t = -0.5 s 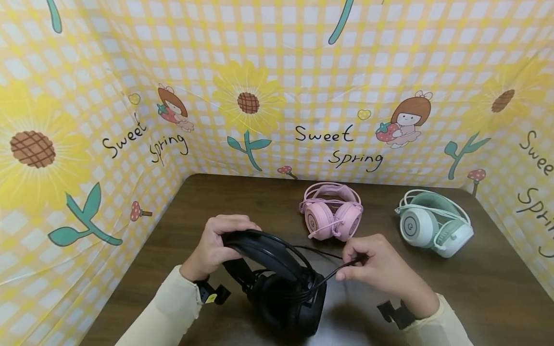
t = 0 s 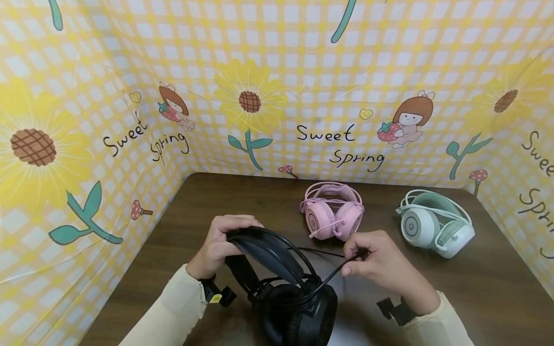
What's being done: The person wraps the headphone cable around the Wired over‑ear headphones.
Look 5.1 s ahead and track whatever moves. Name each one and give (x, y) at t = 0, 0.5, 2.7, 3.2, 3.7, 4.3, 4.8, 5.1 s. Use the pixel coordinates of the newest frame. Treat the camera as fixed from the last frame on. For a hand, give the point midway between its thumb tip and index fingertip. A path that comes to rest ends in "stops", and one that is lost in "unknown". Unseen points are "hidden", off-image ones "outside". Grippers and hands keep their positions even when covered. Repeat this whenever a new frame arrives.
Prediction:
black wired over-ear headphones: (287, 285) (294, 283) (328, 227) (324, 218) (312, 203) (305, 199) (298, 193) (294, 192)
left hand: (249, 236) (251, 233) (262, 195) (257, 191) (249, 186) (245, 184) (241, 183) (242, 181)
right hand: (335, 265) (336, 249) unknown

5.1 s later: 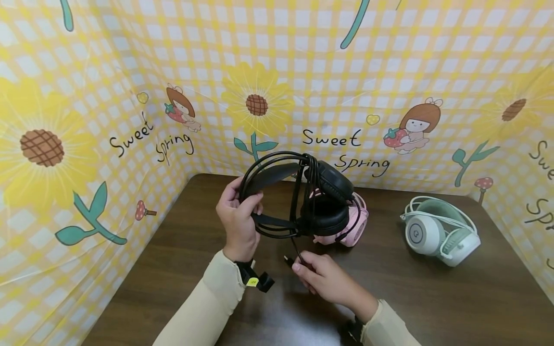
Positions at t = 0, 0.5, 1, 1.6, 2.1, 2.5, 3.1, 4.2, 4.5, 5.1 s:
black wired over-ear headphones: (300, 197) (300, 203) (296, 212) (293, 224) (287, 234) (285, 245) (284, 264) (290, 279) (293, 279) (295, 273)
left hand: (249, 184) (251, 190) (252, 195) (254, 204) (252, 212) (252, 220) (252, 228) (266, 239) (269, 239) (268, 233)
right hand: (286, 269) (294, 271) (299, 270) (306, 269) (313, 266) (323, 264) (329, 267) (329, 249) (324, 240) (318, 247)

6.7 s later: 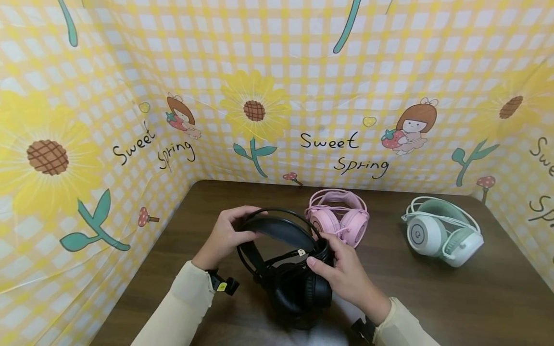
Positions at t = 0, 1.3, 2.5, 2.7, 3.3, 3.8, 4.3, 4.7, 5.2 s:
black wired over-ear headphones: (288, 260) (290, 252) (276, 231) (273, 230) (263, 225) (260, 218) (256, 215) (252, 212) (248, 211)
left hand: (255, 222) (249, 237) (237, 222) (233, 222) (227, 217) (224, 210) (221, 205) (219, 202) (217, 200)
right hand: (300, 247) (307, 238) (297, 218) (290, 219) (279, 216) (274, 211) (267, 208) (264, 205) (261, 201)

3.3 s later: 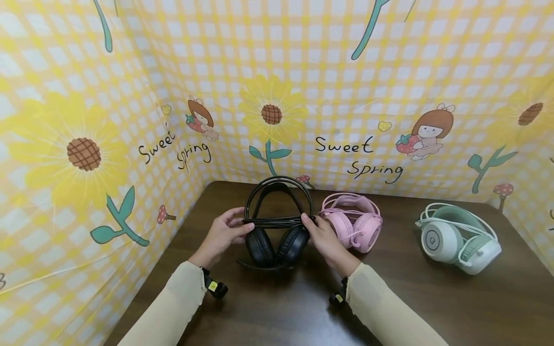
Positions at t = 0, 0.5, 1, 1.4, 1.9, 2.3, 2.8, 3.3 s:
black wired over-ear headphones: (277, 225) (274, 219) (270, 216) (266, 213) (261, 211) stops
left hand: (242, 216) (240, 210) (237, 205) (234, 202) stops
right hand: (293, 217) (288, 212) (281, 209) (277, 206) (275, 202) (272, 204) (273, 206) (273, 210)

